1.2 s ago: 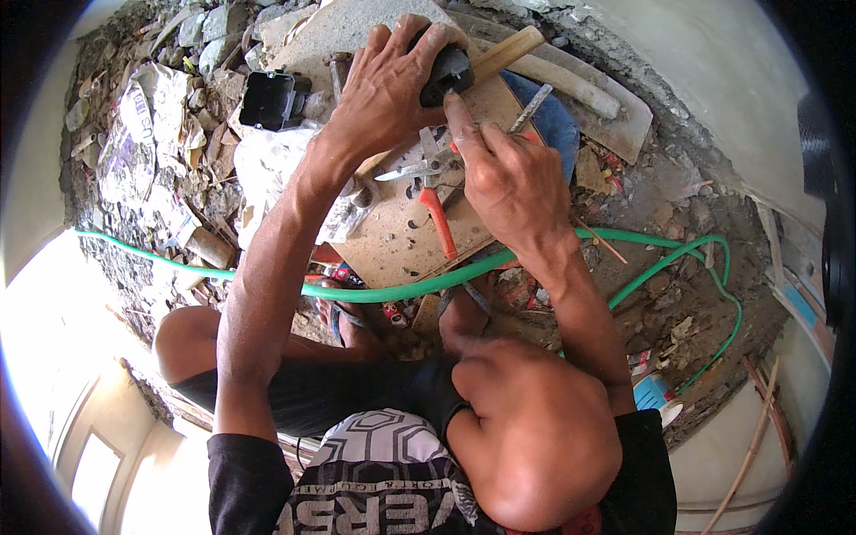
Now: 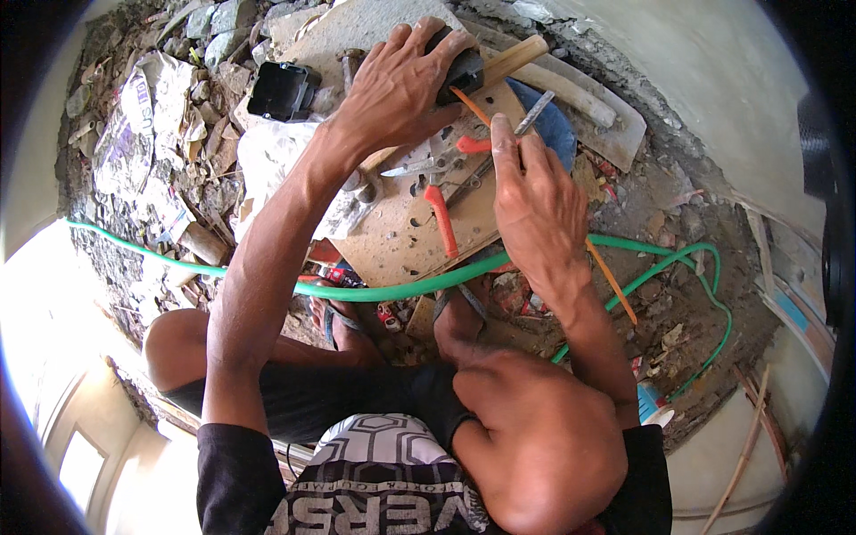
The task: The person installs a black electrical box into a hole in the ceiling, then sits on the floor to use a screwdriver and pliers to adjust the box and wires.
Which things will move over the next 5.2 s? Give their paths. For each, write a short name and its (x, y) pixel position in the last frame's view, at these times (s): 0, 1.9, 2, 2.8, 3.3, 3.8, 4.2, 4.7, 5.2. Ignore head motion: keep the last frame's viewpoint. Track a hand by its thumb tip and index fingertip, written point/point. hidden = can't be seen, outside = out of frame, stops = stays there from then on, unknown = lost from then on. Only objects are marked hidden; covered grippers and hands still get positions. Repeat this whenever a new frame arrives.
black plastic electrical box: (457, 67) (461, 68) (459, 69) (470, 71) (466, 77) (471, 77) (463, 78) (467, 76) (470, 75)
left hand: (449, 104)/(470, 37) (466, 105)/(465, 40) stops
right hand: (502, 167)/(505, 118) (482, 139)/(489, 134) (488, 149)/(495, 143) (491, 154)/(498, 139) (479, 143)/(486, 131) (474, 140)/(486, 130) (485, 151)/(494, 139) (478, 137)/(486, 130) (485, 146)/(494, 133)

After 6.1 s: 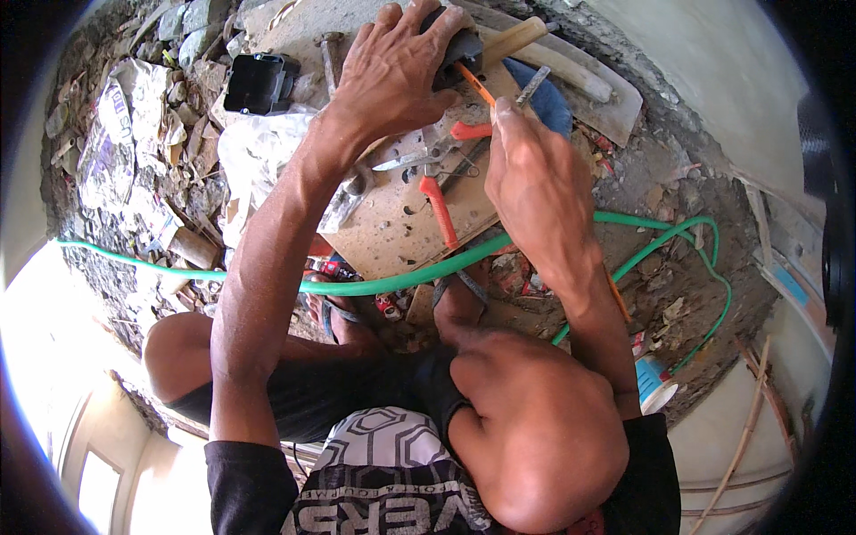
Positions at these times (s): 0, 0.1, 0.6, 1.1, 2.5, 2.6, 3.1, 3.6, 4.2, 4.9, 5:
orange hacksaw blade: (551, 174) (548, 172) (546, 169) (542, 170) (543, 158) (542, 169) (538, 160) (537, 158) (535, 170) (534, 155) (535, 165)
right hand: (498, 138)/(502, 110) (493, 137)/(497, 106) (497, 135)/(499, 100) (496, 143)/(498, 105) (482, 126)/(482, 105) (490, 133)/(490, 112) (478, 129)/(481, 106) (470, 123)/(474, 102) (480, 126)/(482, 115) stops

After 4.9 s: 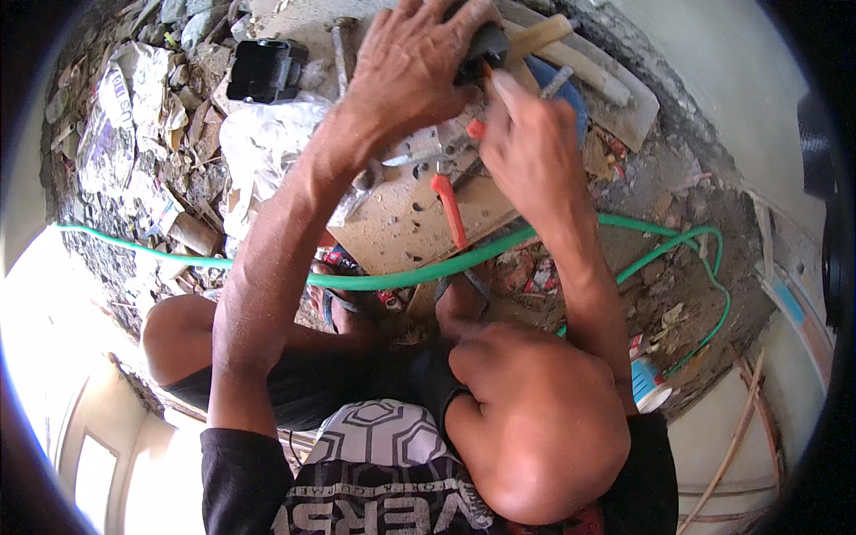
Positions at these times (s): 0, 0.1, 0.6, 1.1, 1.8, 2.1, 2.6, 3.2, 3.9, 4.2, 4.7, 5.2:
orange hacksaw blade: (551, 160) (552, 171) (546, 160) (545, 162) (553, 192) (548, 185) (574, 199) (568, 184) (570, 186) (570, 188) (559, 164) (581, 193)
right hand: (490, 121)/(495, 110) (492, 125)/(495, 112) (491, 112)/(491, 106) (491, 104)/(491, 97) (494, 126)/(493, 111) (498, 121)/(498, 110) (538, 164)/(543, 127) (529, 152)/(535, 109) (529, 141)/(534, 107) (531, 146)/(540, 105) (500, 120)/(515, 98) (537, 158)/(545, 119)

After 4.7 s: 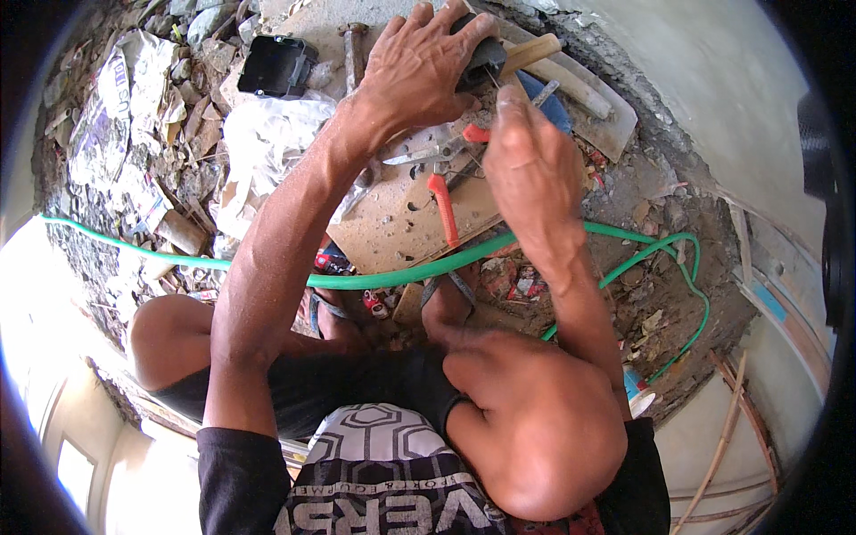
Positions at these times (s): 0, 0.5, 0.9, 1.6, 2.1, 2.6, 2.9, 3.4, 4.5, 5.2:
black plastic electrical box: (481, 56) (491, 61) (486, 61) (493, 60) (488, 61) (487, 67) (487, 67) (491, 68) (493, 66) (507, 67)
orange hacksaw blade: (548, 169) (570, 194) (559, 183) (557, 178) (555, 186) (550, 195) (548, 195) (549, 191) (561, 201) (577, 192)
left hand: (470, 97)/(486, 24) (469, 95)/(486, 27) (478, 95)/(493, 27) (470, 97)/(490, 27) (471, 93)/(495, 33) (473, 98)/(497, 42) (479, 96)/(501, 39) (476, 98)/(498, 40) (478, 96)/(499, 32) (494, 102)/(507, 27)
right hand: (495, 127)/(510, 108) (529, 162)/(536, 127) (509, 142)/(515, 112) (508, 136)/(511, 110) (506, 140)/(508, 114) (515, 140)/(514, 130) (505, 152)/(510, 123) (509, 140)/(508, 122) (524, 177)/(532, 128) (527, 156)/(536, 122)

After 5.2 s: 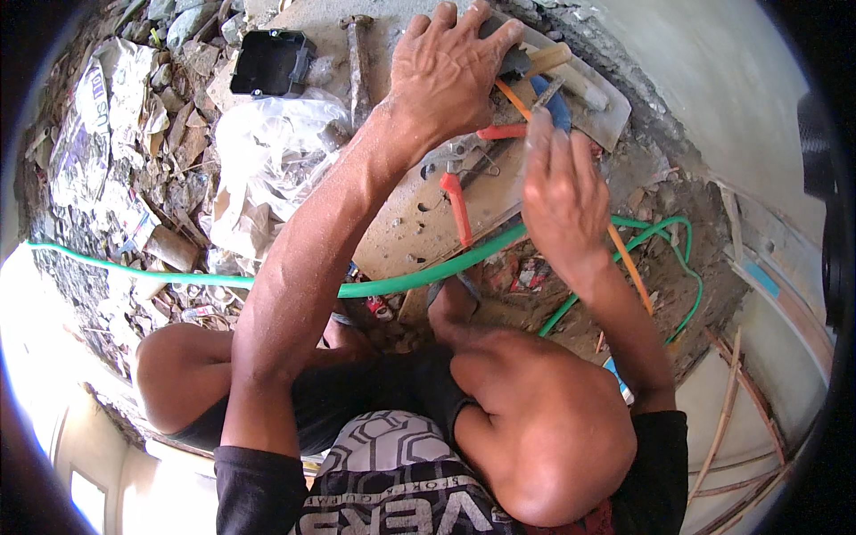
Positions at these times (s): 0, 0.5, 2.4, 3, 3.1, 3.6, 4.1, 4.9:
black plastic electrical box: (510, 60) (504, 57) (510, 60) (515, 64) (506, 60) (501, 57) (497, 58) (434, 34)
orange hacksaw blade: (584, 185) (579, 180) (588, 187) (586, 176) (582, 176) (575, 168) (580, 184) (572, 167)
left hand: (496, 95)/(509, 20) (488, 92)/(496, 26) (500, 94)/(503, 22) (509, 102)/(520, 24) (494, 92)/(501, 23) (495, 102)/(504, 25) (477, 92)/(502, 23) (476, 95)/(437, 9)
right hand: (532, 150)/(542, 116) (525, 146)/(536, 112) (527, 142)/(535, 126) (525, 130)/(535, 116) (515, 129)/(528, 110) (511, 124)/(516, 93) (514, 132)/(523, 114) (561, 179)/(565, 139)

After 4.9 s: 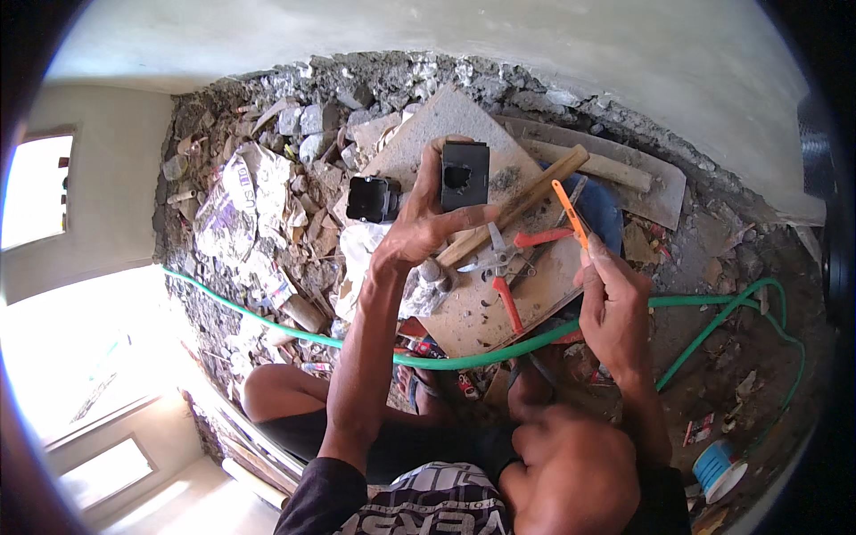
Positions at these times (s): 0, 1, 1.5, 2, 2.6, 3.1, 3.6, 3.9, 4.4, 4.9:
black plastic electrical box: (464, 174) (514, 188) (515, 191) (518, 195) (517, 194) (517, 198) (517, 199) (515, 198) (518, 197) (521, 193)
orange hacksaw blade: (595, 257) (595, 285) (602, 275) (585, 275) (588, 295) (588, 283) (578, 277) (576, 275) (576, 271) (585, 292)
left hand: (496, 216)/(468, 150) (512, 216)/(519, 152) (509, 218)/(517, 156) (511, 217)/(525, 162) (509, 222)/(523, 165) (507, 221)/(520, 165) (508, 223)/(524, 169) stops
right hand: (587, 269)/(586, 233) (534, 258)/(549, 235) (525, 268)/(548, 226) (521, 259)/(537, 226) (526, 278)/(544, 243) (525, 270)/(538, 234) (523, 269)/(537, 229) (524, 269)/(535, 231) (523, 265)/(534, 237) (528, 279)/(544, 241)

